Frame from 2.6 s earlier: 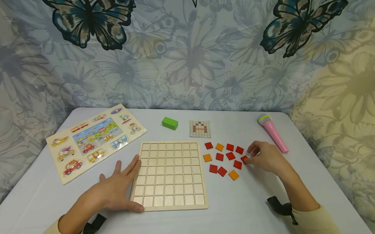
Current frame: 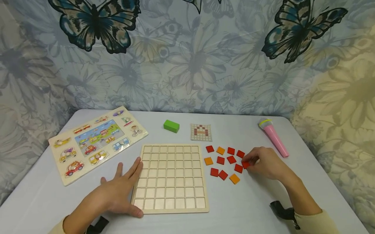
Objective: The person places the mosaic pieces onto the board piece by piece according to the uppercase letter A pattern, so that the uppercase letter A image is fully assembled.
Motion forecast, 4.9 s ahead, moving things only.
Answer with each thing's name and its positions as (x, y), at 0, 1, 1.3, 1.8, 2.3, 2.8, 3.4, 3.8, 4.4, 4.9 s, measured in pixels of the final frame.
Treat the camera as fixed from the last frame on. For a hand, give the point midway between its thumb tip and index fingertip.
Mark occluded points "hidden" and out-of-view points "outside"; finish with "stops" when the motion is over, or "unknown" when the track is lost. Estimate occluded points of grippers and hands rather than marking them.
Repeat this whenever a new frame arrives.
red square mosaic tile: (246, 164) (222, 154) (208, 150) (186, 148) (176, 147) (173, 147) stops
right hand: (250, 166) (227, 156) (212, 152) (190, 150) (181, 148) stops

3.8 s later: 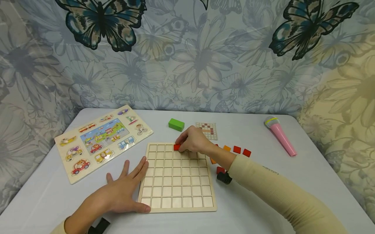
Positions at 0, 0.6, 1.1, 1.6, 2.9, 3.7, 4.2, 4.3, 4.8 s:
right hand: (183, 149) (182, 149) (184, 147) (191, 144) (220, 147) stops

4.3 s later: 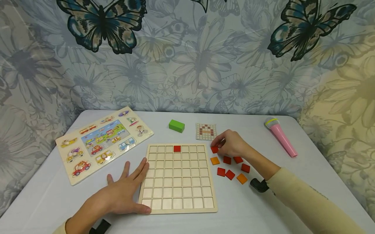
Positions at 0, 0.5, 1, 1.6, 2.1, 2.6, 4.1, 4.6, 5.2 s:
red square mosaic tile: (215, 150) (215, 148) (216, 146) (212, 147) (203, 149) (192, 152) (185, 156) stops
right hand: (221, 150) (221, 148) (222, 147) (218, 148) (208, 150) (198, 154) (191, 158) (193, 155) (203, 154)

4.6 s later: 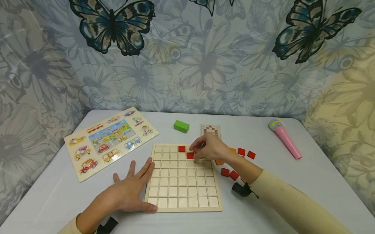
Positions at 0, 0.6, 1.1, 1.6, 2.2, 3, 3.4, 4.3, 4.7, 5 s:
red square mosaic tile: (231, 161) (231, 161) (231, 161) (231, 161) (231, 161) (231, 161) (231, 161) (231, 159) (227, 158) (221, 157)
right hand: (198, 155) (207, 154) (216, 157) (226, 158) (236, 158) (238, 163) (237, 162) (237, 161) (233, 158) (228, 158)

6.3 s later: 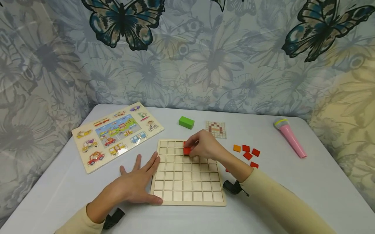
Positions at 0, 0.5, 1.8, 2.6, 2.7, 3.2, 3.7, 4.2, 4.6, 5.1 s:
red square mosaic tile: (187, 151) (181, 151) stops
right hand: (194, 152) (187, 153) (184, 153) (186, 153) (187, 153) (198, 150) (212, 150) (229, 146) (241, 142) (251, 141)

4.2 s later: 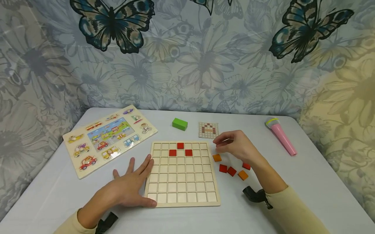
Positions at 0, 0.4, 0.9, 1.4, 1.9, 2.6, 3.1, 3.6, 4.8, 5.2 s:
red square mosaic tile: (238, 148) (238, 148) (238, 148) (238, 148) (239, 147) (239, 146) (237, 145) (230, 146) (205, 153) (200, 157)
right hand: (221, 146) (233, 141) (243, 140) (245, 146) (244, 148) (243, 147) (241, 146) (235, 146) (210, 153) (206, 158)

